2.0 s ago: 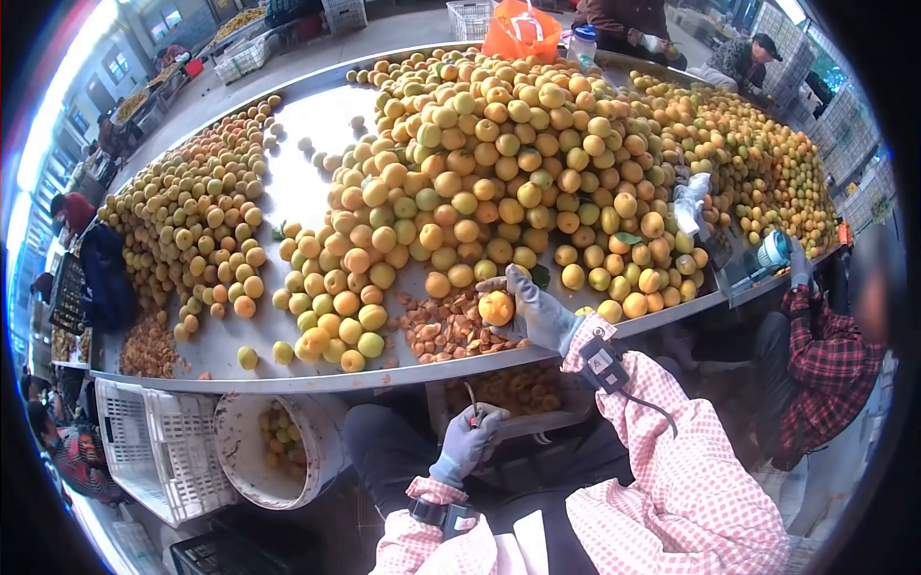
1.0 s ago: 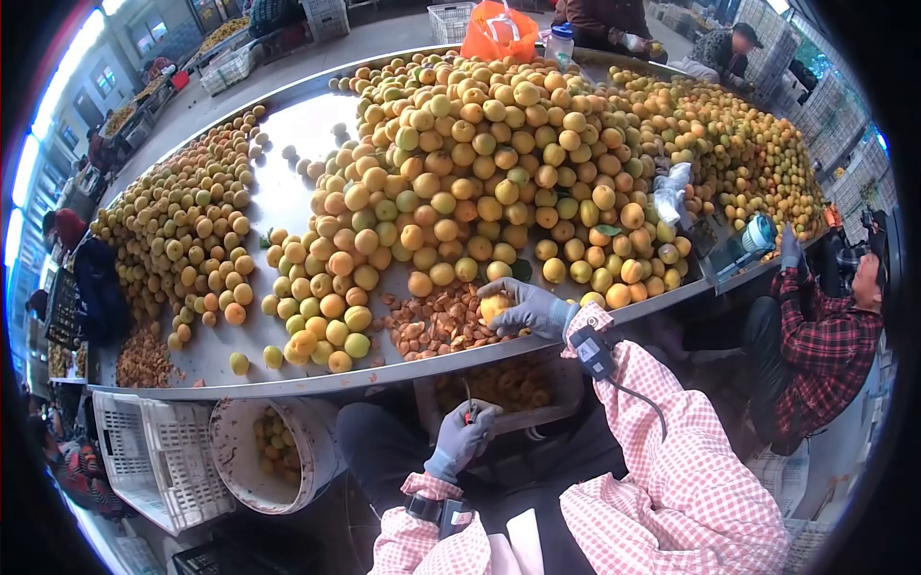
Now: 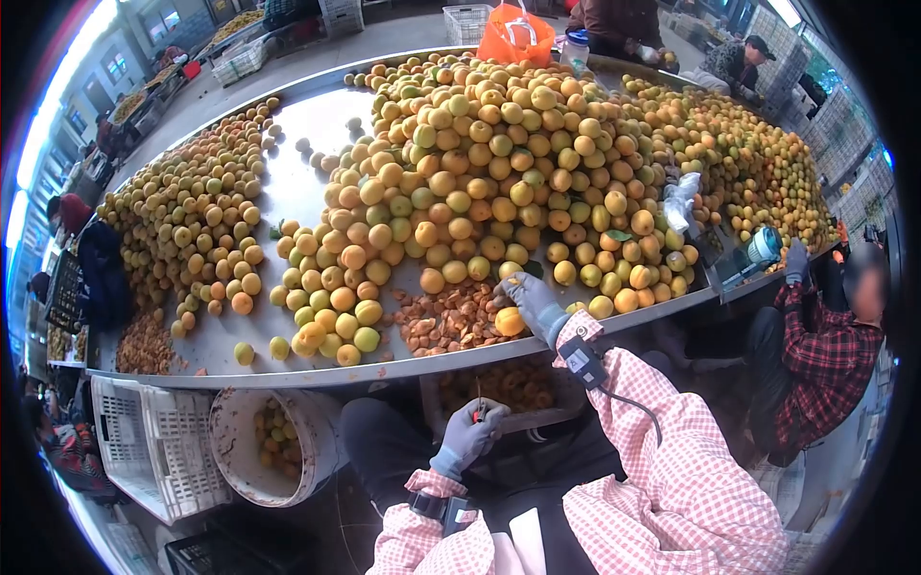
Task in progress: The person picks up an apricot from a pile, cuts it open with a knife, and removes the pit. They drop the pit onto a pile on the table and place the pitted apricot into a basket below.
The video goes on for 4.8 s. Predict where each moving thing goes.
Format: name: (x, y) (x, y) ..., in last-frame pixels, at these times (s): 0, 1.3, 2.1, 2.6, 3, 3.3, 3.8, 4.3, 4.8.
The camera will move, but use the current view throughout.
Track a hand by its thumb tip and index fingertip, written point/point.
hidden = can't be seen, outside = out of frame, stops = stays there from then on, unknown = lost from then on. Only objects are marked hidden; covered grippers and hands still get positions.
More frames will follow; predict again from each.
red-handled curved knife: (478, 410) (478, 416) (477, 418) (484, 416) (490, 413) (488, 409) (525, 409) (479, 391) (530, 436)
orange apricot: (508, 321) hidden hidden (510, 318) (510, 318) (510, 318) (511, 317) (548, 355) (558, 415)
left hand: (502, 408)/(504, 411) (502, 410)/(502, 413) (502, 413)/(503, 416) (502, 409)/(504, 414) (506, 408)/(499, 420) (503, 404)/(497, 415) (547, 409)/(544, 412) (501, 387)/(494, 390) (545, 446)/(530, 427)
right hand: (503, 279)/(496, 286) (470, 324)/(471, 310) (508, 311)/(486, 278) (580, 366)/(566, 375) (577, 357)/(575, 354) (615, 354)/(611, 351) (533, 328)/(523, 293) (568, 371)/(552, 338) (554, 428)/(548, 401)

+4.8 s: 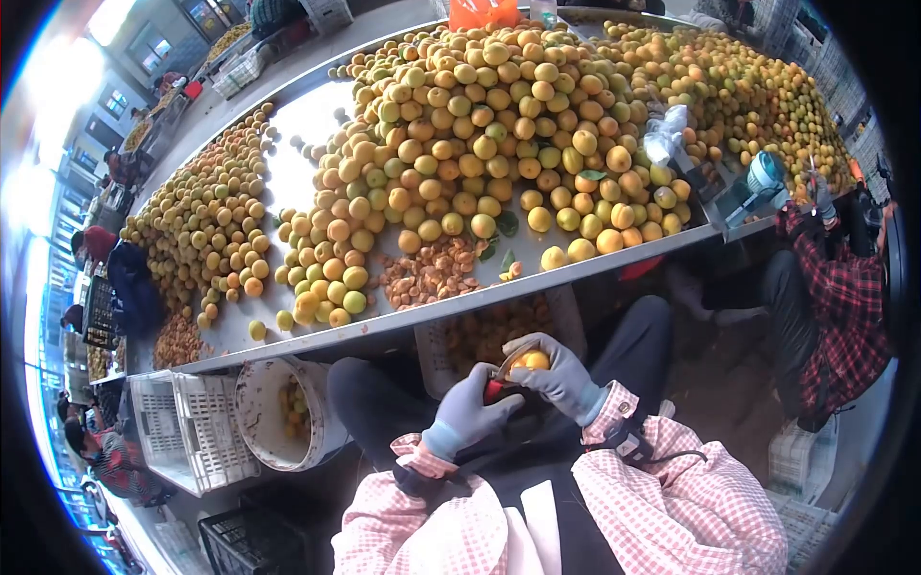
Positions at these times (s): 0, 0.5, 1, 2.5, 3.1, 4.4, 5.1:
red-handled curved knife: (497, 384) (515, 389) (519, 392) (511, 419) (518, 409) (515, 375) (514, 379)
orange apricot: (530, 364) (544, 388) (541, 395) (557, 395) (555, 391) (544, 355) (537, 358)
left hand: (513, 395)/(496, 375) (520, 399)/(514, 379) (523, 404)/(514, 379) (518, 423)/(514, 392) (520, 416)/(513, 390) (511, 388)/(501, 377) (511, 388)/(497, 381)
right hand: (512, 373)/(509, 347) (530, 420)/(529, 368) (534, 417)/(529, 373) (540, 433)/(548, 377) (537, 425)/(543, 370) (548, 368)/(537, 336) (549, 353)/(524, 342)

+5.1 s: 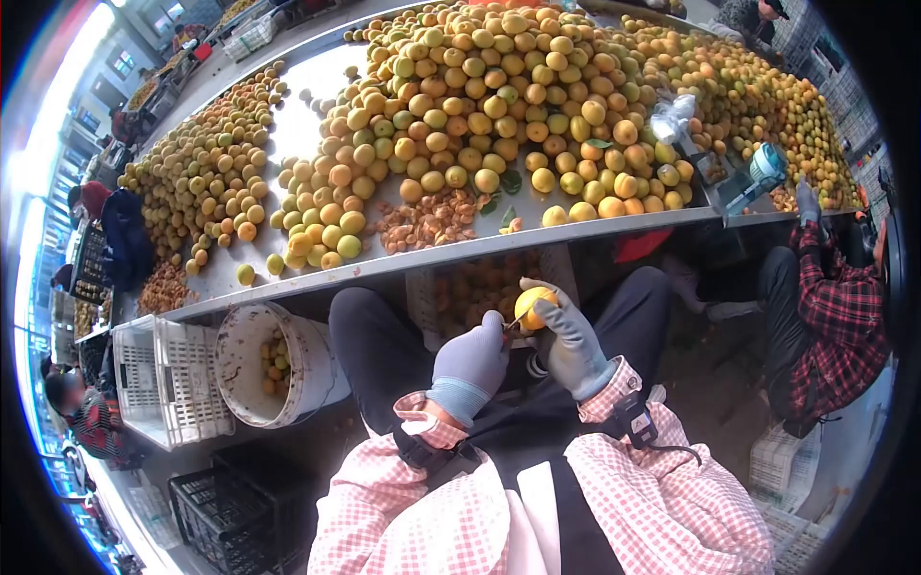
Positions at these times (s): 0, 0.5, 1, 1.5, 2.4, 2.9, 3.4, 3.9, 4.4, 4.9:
red-handled curved knife: (509, 328) (499, 335) (503, 322) (515, 327) (519, 324) (505, 308) (519, 316) (490, 296) (471, 225) (486, 207)
orange apricot: (535, 308) (524, 315) (539, 327) (533, 342) (541, 333) (538, 319) (546, 322) (526, 311) (548, 298) (537, 298)
left hand: (506, 337)/(492, 328) (503, 349)/(494, 334) (524, 343)/(508, 307) (544, 369)/(531, 306) (555, 354)/(537, 281) (542, 320)/(536, 288) (554, 324)/(549, 291) (508, 288)/(529, 291) (490, 236)/(456, 191) (554, 323)/(538, 254)
right hand: (551, 294)/(523, 285) (549, 296)/(527, 303) (550, 292)/(523, 311) (544, 310)/(528, 318) (545, 309)/(541, 310) (552, 299)/(547, 294) (566, 295)/(554, 301) (533, 296)/(541, 292) (563, 260)/(549, 276) (542, 264)/(521, 272)

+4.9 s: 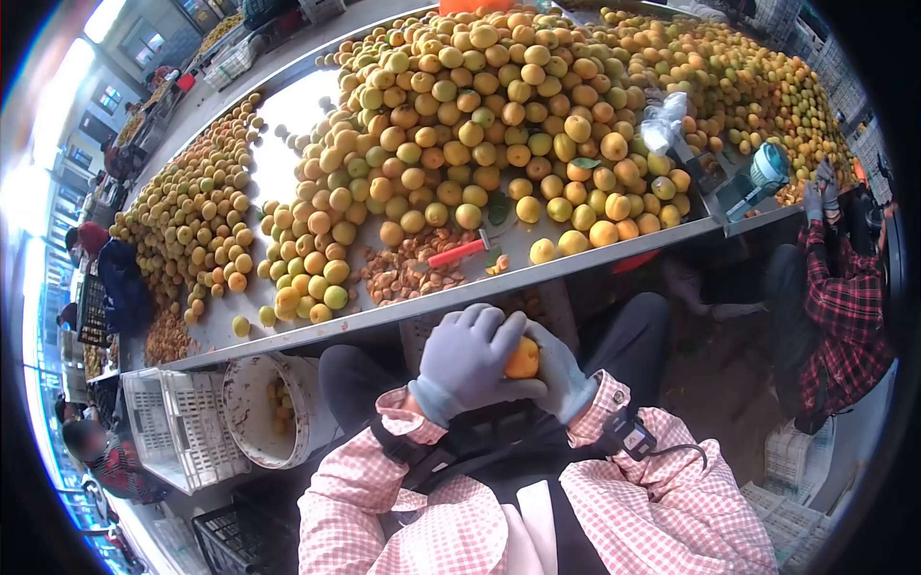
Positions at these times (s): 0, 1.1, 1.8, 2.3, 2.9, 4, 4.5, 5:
red-handled curved knife: (463, 250) (463, 250) (461, 222) (475, 300) (516, 420) (417, 374) (421, 412) (428, 397)
orange apricot: (521, 358) (543, 342) (539, 304) (491, 387) (502, 434) (518, 427) stops
left hand: (539, 384)/(518, 315) (465, 295)/(447, 258) (448, 235)/(445, 221) (484, 339)/(495, 302) (518, 435)/(539, 419) (443, 367)/(472, 350) (457, 408)/(486, 390) (464, 396)/(489, 382)
right hand: (526, 321)/(506, 326) (559, 308)/(528, 329) (534, 287)/(515, 283) (490, 359)/(460, 373) (488, 437)/(472, 411) (505, 436)/(499, 409) (497, 454)/(495, 419) (489, 451)/(497, 418)

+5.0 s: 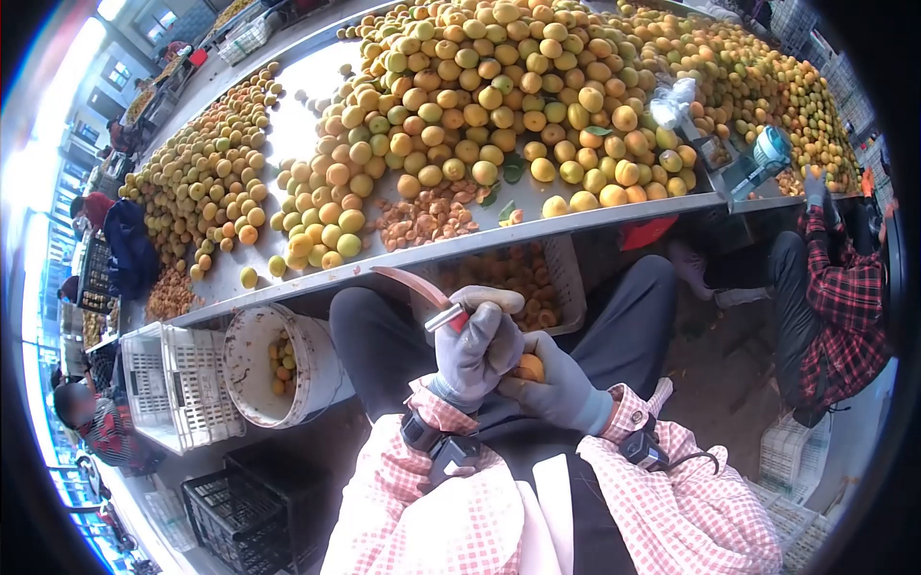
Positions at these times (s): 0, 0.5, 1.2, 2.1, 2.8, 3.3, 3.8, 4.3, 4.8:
red-handled curved knife: (448, 313) (436, 289) (383, 293) (415, 285) (440, 295) (443, 297) (456, 297) (471, 301) (467, 298)
orange apricot: (527, 369) (522, 339) (517, 311) hidden hidden hidden hidden hidden hidden
yellow apricot: (453, 170) (453, 170) (453, 170) (453, 170) (476, 210) (467, 210) (460, 210) stops
yellow apricot: (485, 172) (485, 172) (485, 172) (449, 172) (483, 191) (486, 204) (488, 215) stops
left hand: (485, 309)/(510, 300) (464, 271)/(486, 262) (405, 282)/(425, 276) (439, 280)/(454, 282) (465, 291)/(477, 292) (466, 297)/(477, 294) (474, 295)/(482, 294) (485, 302)/(494, 299) (482, 299)/(490, 296)
right hand: (502, 389)/(511, 354) (502, 365)/(509, 332) (522, 277)/(521, 294) (458, 181)/(445, 160) (479, 176)/(478, 159) (447, 217)/(443, 189) (462, 163)/(459, 136) (454, 148)/(445, 121) (442, 126)/(435, 111)

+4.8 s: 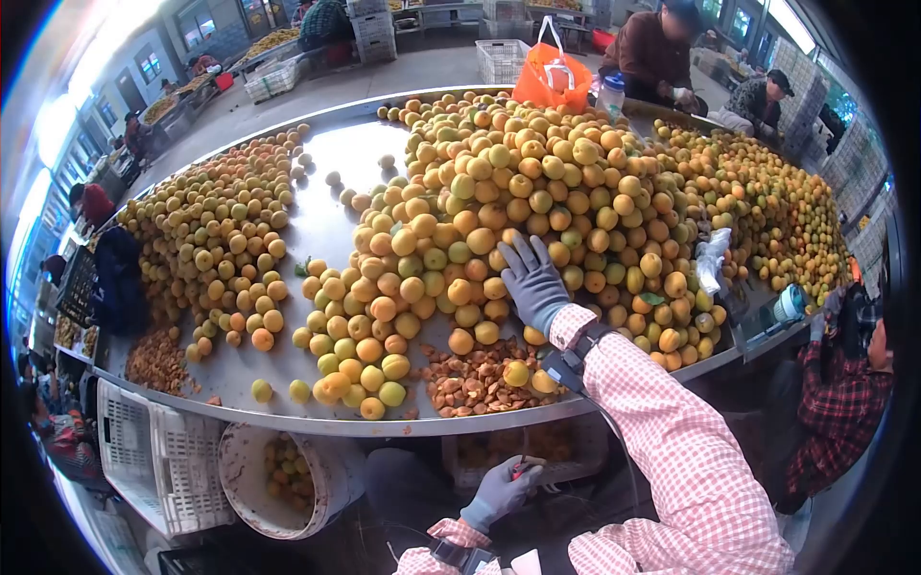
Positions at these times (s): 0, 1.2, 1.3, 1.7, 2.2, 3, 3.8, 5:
red-handled curved knife: (521, 466) (509, 492) (517, 493) (523, 489) (523, 490) (523, 492) (503, 481) (490, 471)
yellow apricot: hidden hidden hidden (499, 310) (287, 483) hidden hidden hidden
left hand: (539, 470)/(543, 463) (525, 498)/(526, 488) (530, 500)/(528, 487) (533, 500)/(528, 486) (533, 504)/(522, 493) (533, 498)/(526, 485) (524, 481)/(522, 482) (511, 473)/(513, 468)
right hand: (507, 278)/(500, 258) (425, 363)/(417, 340) (488, 319)/(487, 293) (498, 327)/(499, 296) (308, 481)/(303, 462) (506, 290)/(490, 269) (516, 382)/(514, 351) (548, 482)/(539, 464)

